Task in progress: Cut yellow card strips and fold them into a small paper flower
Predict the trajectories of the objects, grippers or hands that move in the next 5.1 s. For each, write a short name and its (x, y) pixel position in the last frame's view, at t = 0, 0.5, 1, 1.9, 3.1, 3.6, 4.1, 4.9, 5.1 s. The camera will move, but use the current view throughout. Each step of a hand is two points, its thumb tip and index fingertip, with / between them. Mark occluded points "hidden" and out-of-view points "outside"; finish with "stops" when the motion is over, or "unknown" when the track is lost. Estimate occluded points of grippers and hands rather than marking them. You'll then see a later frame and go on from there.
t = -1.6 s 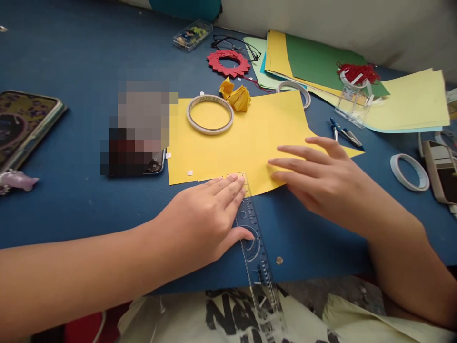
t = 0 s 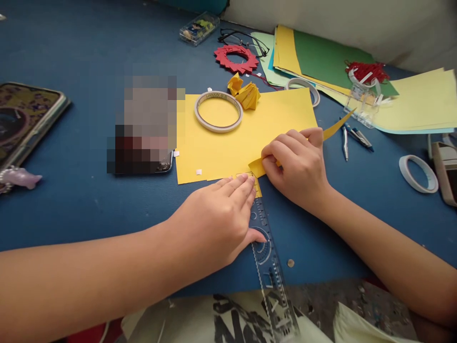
clear plastic stencil ruler: (269, 259) (268, 243) (265, 241) (269, 265) (243, 169) (211, 261) (230, 182) (244, 157) (244, 157)
large yellow card sheet: (250, 136) (252, 138) (250, 136) (254, 140) (280, 114) stops
left hand: (266, 227)/(258, 191) (268, 226)/(258, 191) (268, 226)/(257, 191) (259, 262)/(246, 231) (240, 170)/(234, 172) (251, 157)/(254, 170) (237, 130)/(260, 138) (220, 161)/(250, 159) (226, 166)/(250, 158)
right hand: (271, 148)/(268, 161) (271, 141)/(264, 153) (272, 140)/(265, 152) (290, 161)/(285, 175) (280, 163)/(275, 163) (338, 148)/(277, 135) (278, 149)/(270, 146) (277, 154)/(271, 152) (277, 154)/(272, 152)

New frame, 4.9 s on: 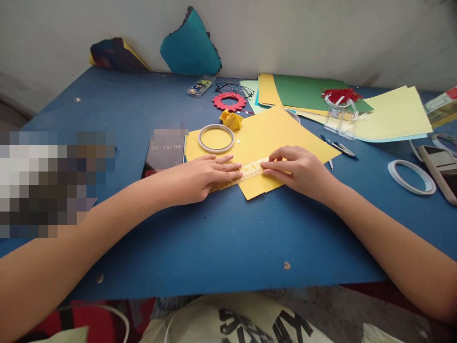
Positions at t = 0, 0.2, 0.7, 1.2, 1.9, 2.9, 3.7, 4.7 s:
small yellow card strip: hidden hidden hidden hidden (250, 177) (252, 180) (233, 174) (241, 170)
left hand: (220, 179)/(244, 176) (225, 183)/(245, 175) (227, 184)/(245, 174) (227, 184)/(244, 175) (227, 184)/(245, 176) (246, 182)/(239, 194) (232, 163)/(222, 181) (242, 180)/(243, 178)
right hand: (266, 170)/(263, 168) (266, 170)/(264, 169) (265, 173)/(265, 170) (254, 194)/(254, 187) (256, 177)/(269, 186) (265, 184)/(250, 172) (250, 170)/(237, 149) (245, 166)/(249, 154)

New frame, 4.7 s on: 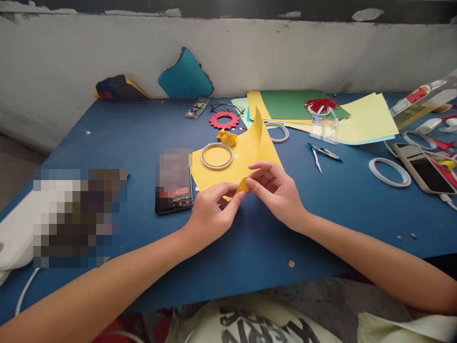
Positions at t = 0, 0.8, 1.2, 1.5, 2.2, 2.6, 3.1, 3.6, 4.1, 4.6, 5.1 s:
small yellow card strip: (243, 186) (244, 189) (244, 192) (245, 190) (246, 193) (243, 186) (241, 187) (242, 195) (244, 200) (241, 197) (244, 191)
left hand: (245, 194)/(246, 192) (245, 195)/(251, 194) (246, 195)/(249, 200) (249, 197)/(250, 201) (245, 204)/(245, 217) (237, 181)/(239, 203) (237, 188)/(233, 199) (243, 194)/(242, 203) (245, 194)/(247, 204) (248, 191)/(249, 200) (251, 196)/(257, 199)
right hand: (246, 183)/(248, 172) (242, 188)/(245, 189) (244, 188)/(246, 191) (245, 189)/(249, 195) (244, 194)/(249, 200) (251, 192)/(251, 199) (247, 198)/(242, 190) (246, 199)/(244, 190) (246, 187)/(247, 190) (252, 197)/(244, 191) (249, 189)/(249, 183)

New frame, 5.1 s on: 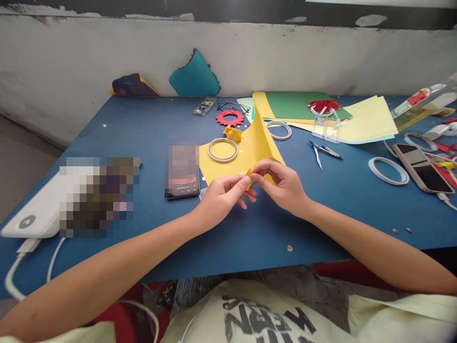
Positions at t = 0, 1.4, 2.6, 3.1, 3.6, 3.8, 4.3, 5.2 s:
left hand: (255, 181)/(260, 186) (254, 185)/(252, 194) (252, 184)/(245, 196) (252, 186)/(244, 201) (250, 182)/(246, 191) (246, 180)/(238, 189) (258, 192)/(248, 199) (250, 181)/(247, 183)
right hand: (253, 176)/(253, 172) (252, 178)/(253, 183) (251, 182)/(259, 193) (251, 179)/(260, 191) (253, 181)/(259, 191) (248, 191)/(255, 186) (248, 202)/(256, 198) (256, 186)/(254, 181)

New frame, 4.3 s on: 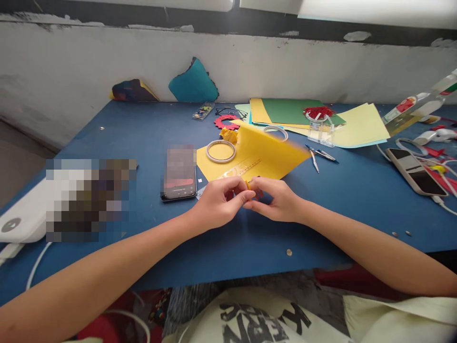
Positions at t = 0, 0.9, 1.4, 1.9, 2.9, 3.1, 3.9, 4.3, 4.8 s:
left hand: (255, 193)/(246, 201) (247, 182)/(244, 185) (246, 180)/(242, 179) (250, 182)/(248, 182) (252, 184)/(246, 188) (252, 183)/(249, 186) (253, 185)/(251, 187) (253, 185)/(254, 188) (253, 187)/(256, 189)
right hand: (246, 203)/(253, 200) (254, 188)/(251, 182) (251, 191)/(247, 188) (254, 192)/(247, 195) (251, 184)/(252, 185) (251, 183)/(252, 186) (250, 182)/(252, 182) (251, 182)/(250, 183) (260, 170)/(255, 183)

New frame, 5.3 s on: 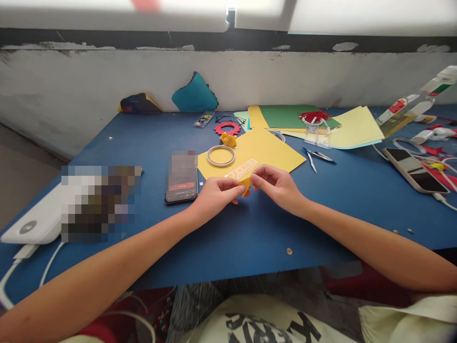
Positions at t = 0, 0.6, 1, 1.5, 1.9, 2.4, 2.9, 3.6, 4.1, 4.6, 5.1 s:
left hand: (251, 188)/(253, 191) (247, 180)/(250, 181) (248, 182)/(251, 186) (248, 182)/(249, 187) (245, 178)/(243, 188) (244, 182)/(239, 192) (243, 178)/(241, 187) (250, 186)/(252, 190) (250, 190)/(253, 191) stops
right hand: (250, 177)/(252, 182) (243, 188)/(244, 191) (243, 189)/(244, 194) (242, 192)/(242, 195) (242, 190)/(247, 197) (243, 195)/(247, 200) (248, 192)/(245, 182) (251, 184)/(253, 183) (250, 184)/(250, 185) (252, 182)/(249, 184) (253, 181)/(250, 182)

